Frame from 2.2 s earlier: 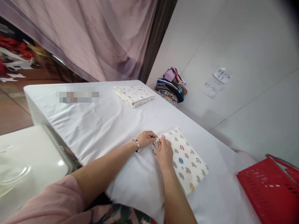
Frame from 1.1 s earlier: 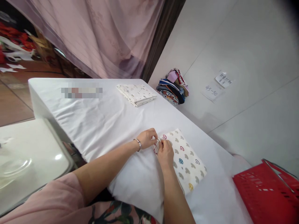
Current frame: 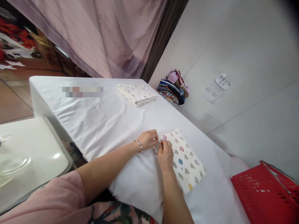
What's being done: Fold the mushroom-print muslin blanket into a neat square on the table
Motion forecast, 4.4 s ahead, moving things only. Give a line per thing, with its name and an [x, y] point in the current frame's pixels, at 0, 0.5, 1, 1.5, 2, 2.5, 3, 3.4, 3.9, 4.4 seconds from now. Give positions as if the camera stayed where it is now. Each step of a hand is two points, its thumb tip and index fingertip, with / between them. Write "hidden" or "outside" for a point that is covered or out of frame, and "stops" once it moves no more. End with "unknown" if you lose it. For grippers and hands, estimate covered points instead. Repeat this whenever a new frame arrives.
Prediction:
left hand: [157, 140]/[158, 142] [156, 140]/[158, 138] [155, 140]/[155, 139] [154, 140]/[155, 140] [154, 140]/[156, 138] [155, 140]/[156, 140] [154, 140]/[158, 138] [155, 140]/[157, 140] [161, 146]/[161, 147] [161, 143]/[160, 146]
right hand: [161, 144]/[159, 144] [161, 144]/[159, 144] [161, 145]/[159, 141] [160, 145]/[157, 141] [161, 146]/[158, 140] [161, 147]/[157, 141] [161, 148]/[157, 141] [161, 151]/[158, 142] [164, 159]/[162, 149] [176, 183]/[175, 169]

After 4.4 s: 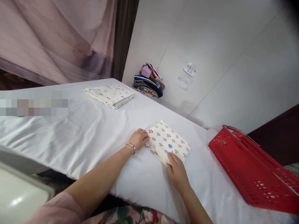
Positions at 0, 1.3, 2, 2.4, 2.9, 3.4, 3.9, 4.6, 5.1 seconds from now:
left hand: [149, 137]/[149, 140] [148, 136]/[148, 139] [148, 136]/[148, 139] [148, 136]/[148, 138] [149, 135]/[147, 139] [149, 135]/[147, 138] [148, 135]/[146, 132] [149, 141]/[147, 140] [149, 145]/[148, 145]
right hand: [169, 164]/[167, 154] [170, 166]/[171, 154] [168, 166]/[168, 155] [157, 161]/[158, 147] [153, 156]/[153, 143] [161, 165]/[161, 152] [178, 164]/[180, 155] [182, 157]/[183, 150] [169, 151]/[170, 145]

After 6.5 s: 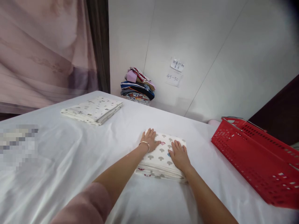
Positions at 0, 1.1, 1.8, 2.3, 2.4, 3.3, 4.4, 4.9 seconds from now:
left hand: [161, 140]/[156, 132] [152, 156]/[150, 144] [142, 155]/[141, 149] [145, 158]/[143, 150] [144, 158]/[143, 150] [142, 163]/[142, 152] [145, 158]/[141, 148] [146, 156]/[142, 150]
right hand: [171, 151]/[172, 143] [177, 162]/[176, 154] [184, 168]/[188, 157] [185, 169]/[190, 161] [184, 169]/[190, 161] [182, 170]/[188, 162] [185, 167]/[190, 158] [191, 167]/[192, 161]

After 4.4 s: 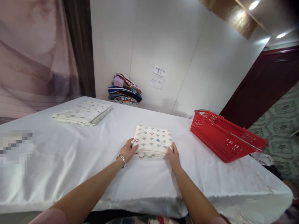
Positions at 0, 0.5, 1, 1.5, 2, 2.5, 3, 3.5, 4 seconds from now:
left hand: [137, 144]/[134, 139] [138, 144]/[134, 141] [139, 145]/[135, 141] [139, 145]/[135, 141] [139, 144]/[135, 141] [139, 145]/[135, 141] [148, 149]/[149, 148] stops
right hand: [169, 147]/[173, 142] [173, 147]/[175, 144] [171, 148]/[172, 144] [177, 146]/[177, 144] [176, 149]/[176, 154] [174, 150]/[175, 153] [167, 149]/[164, 148] [169, 150]/[166, 149] [168, 152]/[165, 149]

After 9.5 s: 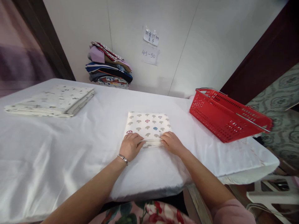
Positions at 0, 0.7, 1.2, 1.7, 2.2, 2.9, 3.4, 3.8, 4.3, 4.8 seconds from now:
right hand: [162, 141]/[161, 141] [163, 139]/[162, 141] [162, 141]/[161, 141] [164, 140]/[162, 141] [163, 142]/[160, 141] [163, 142]/[161, 142] [160, 145]/[157, 140] [154, 146]/[150, 141] [155, 130]/[152, 124] [158, 126]/[160, 120]

